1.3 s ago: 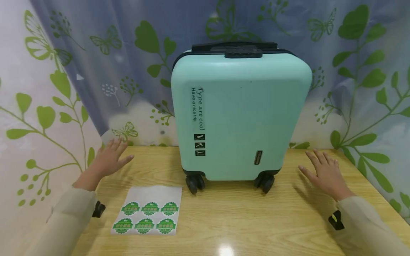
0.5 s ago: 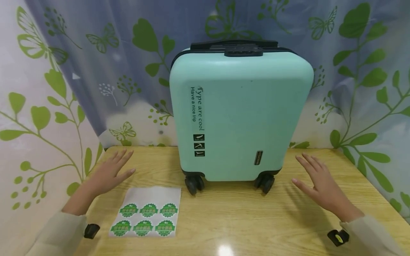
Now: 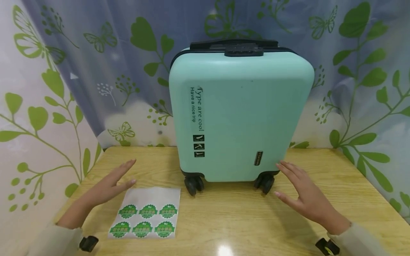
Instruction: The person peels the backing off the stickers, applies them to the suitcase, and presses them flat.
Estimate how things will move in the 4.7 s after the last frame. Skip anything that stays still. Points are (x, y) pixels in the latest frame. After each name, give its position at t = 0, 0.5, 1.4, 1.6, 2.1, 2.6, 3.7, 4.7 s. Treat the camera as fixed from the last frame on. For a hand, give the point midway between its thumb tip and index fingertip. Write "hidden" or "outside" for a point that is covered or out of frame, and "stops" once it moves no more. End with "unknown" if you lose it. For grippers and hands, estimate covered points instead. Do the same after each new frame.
white sticker backing sheet: (146, 213) (146, 213) (146, 213) (146, 213) (146, 213) (147, 213) (160, 220) (202, 228)
round green sticker: (128, 211) (128, 211) (128, 211) (128, 211) (128, 211) (128, 211) (141, 219) (179, 228)
left hand: (140, 167) (141, 175) (144, 188) (147, 190) (149, 191) (149, 190) (158, 200) (190, 210)
right hand: (272, 175) (247, 186) (192, 205) (184, 206) (169, 207) (167, 204) (182, 212) (220, 215)

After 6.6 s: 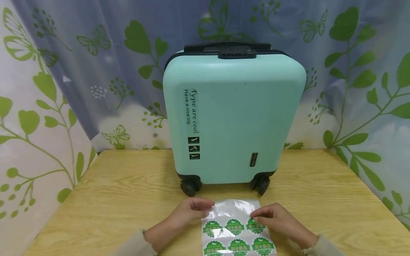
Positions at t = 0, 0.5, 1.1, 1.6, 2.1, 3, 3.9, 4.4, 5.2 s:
left hand: (211, 205) (204, 209) (201, 209) (202, 205) (204, 206) (207, 210) (209, 210) (211, 208) (213, 208)
right hand: (249, 213) (246, 210) (216, 216) (213, 218) (213, 218) (213, 218) (213, 217) (215, 213) (214, 213)

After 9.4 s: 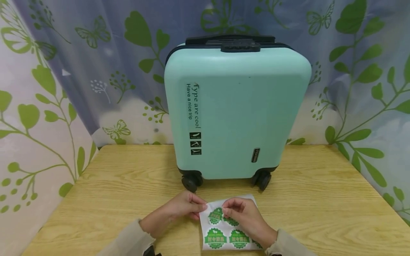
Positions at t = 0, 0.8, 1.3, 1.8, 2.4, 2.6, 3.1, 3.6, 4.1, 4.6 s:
round green sticker: (216, 216) (215, 215) (216, 215) (218, 213) (224, 191) (225, 187) (225, 180) (225, 175) (225, 172) (225, 164)
left hand: (208, 203) (206, 205) (205, 199) (204, 197) (201, 184) (203, 180) (210, 173) (213, 173) (213, 171) (213, 164)
right hand: (221, 204) (221, 203) (222, 203) (222, 201) (229, 182) (229, 178) (228, 170) (228, 166) (228, 162) (232, 152)

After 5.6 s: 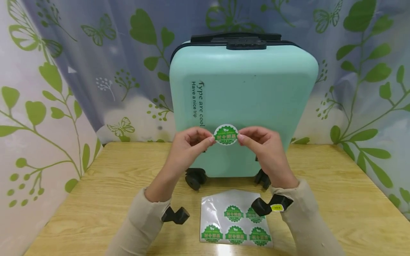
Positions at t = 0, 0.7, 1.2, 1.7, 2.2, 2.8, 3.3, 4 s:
round green sticker: (226, 135) (225, 122) (225, 112) (227, 102) (226, 96) (227, 93) stops
left hand: (213, 139) (212, 126) (214, 116) (215, 108) (215, 102) (215, 99) stops
right hand: (236, 135) (235, 123) (236, 114) (237, 104) (237, 99) (238, 96) stops

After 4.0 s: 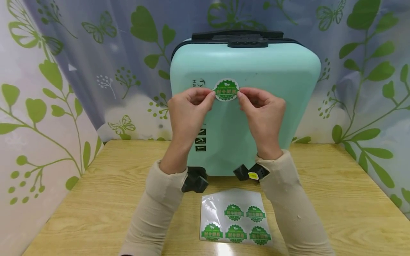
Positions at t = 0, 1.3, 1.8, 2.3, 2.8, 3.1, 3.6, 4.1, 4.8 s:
left hand: (214, 95) (213, 95) (213, 94) (215, 90) (219, 89) (224, 84) (232, 83) unknown
right hand: (237, 94) (236, 92) (236, 93) (236, 92) (236, 93) (237, 92) (238, 94) (238, 98) (246, 107)

